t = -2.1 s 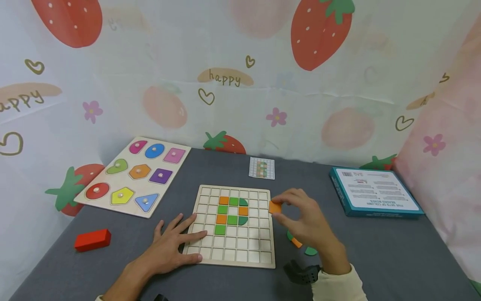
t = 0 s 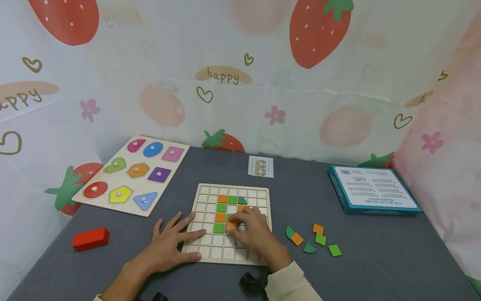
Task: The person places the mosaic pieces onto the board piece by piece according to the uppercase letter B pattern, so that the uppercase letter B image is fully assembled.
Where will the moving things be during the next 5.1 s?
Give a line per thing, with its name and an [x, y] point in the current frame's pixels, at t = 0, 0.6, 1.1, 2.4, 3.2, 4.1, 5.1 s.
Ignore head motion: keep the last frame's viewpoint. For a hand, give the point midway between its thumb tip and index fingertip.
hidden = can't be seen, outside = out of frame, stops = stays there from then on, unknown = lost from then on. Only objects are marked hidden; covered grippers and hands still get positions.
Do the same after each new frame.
dark green quarter-circle tile: [289, 232] [289, 232] [289, 232] [289, 232] [288, 230] [287, 226] [261, 216]
right hand: [226, 221] [227, 221] [237, 215] [279, 224] [278, 223] [278, 222] [253, 213]

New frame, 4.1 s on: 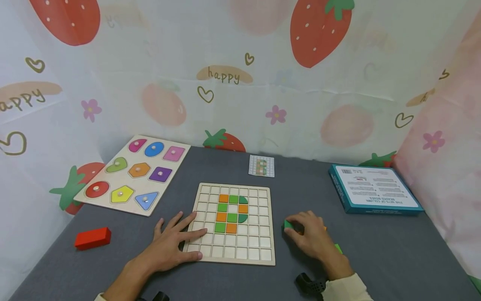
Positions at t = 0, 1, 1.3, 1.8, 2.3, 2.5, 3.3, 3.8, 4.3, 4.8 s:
dark green quarter-circle tile: [288, 225] [262, 215] [254, 218] [246, 222] [242, 228] stops
right hand: [279, 222] [254, 212] [247, 214] [240, 218] [236, 222] [236, 223] [259, 214] [281, 221] [287, 229] [286, 225]

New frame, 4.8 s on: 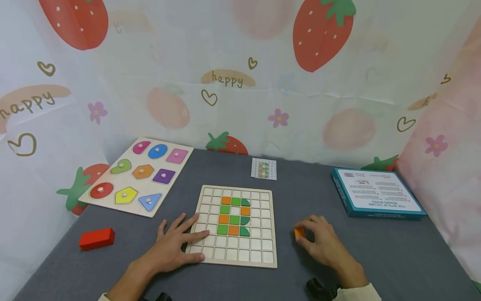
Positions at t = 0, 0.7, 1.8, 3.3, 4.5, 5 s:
orange square tile: [299, 233] [285, 221] [241, 227] [221, 241] stops
right hand: [288, 228] [276, 217] [236, 221] [221, 230] [287, 219] [308, 230]

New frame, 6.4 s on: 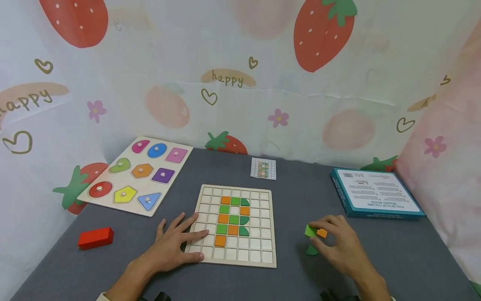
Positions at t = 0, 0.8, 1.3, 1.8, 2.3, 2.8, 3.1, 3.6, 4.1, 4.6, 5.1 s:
light green square tile: [310, 231] [261, 227] [240, 232] [226, 238] [221, 248] [219, 252] stops
right hand: [302, 227] [256, 223] [236, 229] [223, 234] [218, 242] [217, 245] [216, 245] [216, 244] [229, 234] [267, 220] [300, 215]

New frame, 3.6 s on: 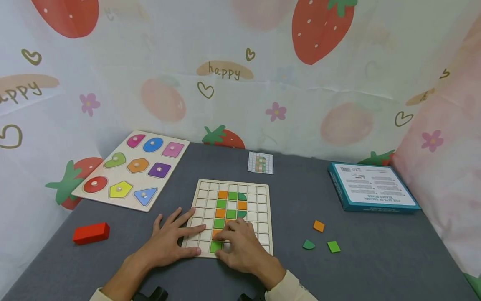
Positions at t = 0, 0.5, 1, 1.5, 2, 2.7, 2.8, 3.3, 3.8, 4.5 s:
orange square tile: [319, 226] [319, 226] [319, 226] [319, 226] [319, 226] [318, 225] [318, 226] [320, 218] [319, 216] [295, 218]
right hand: [213, 239] [226, 230] [264, 215] [297, 210] [306, 211] [309, 221] [309, 221] [310, 215] [309, 212] [287, 215]

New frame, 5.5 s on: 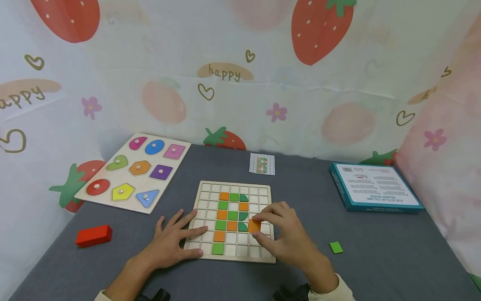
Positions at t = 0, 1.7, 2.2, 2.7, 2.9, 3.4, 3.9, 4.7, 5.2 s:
orange square tile: [254, 226] [231, 248] stops
right hand: [249, 222] [226, 242] [226, 243] [245, 228] [260, 225] [294, 222] [310, 224] [322, 239] [323, 240]

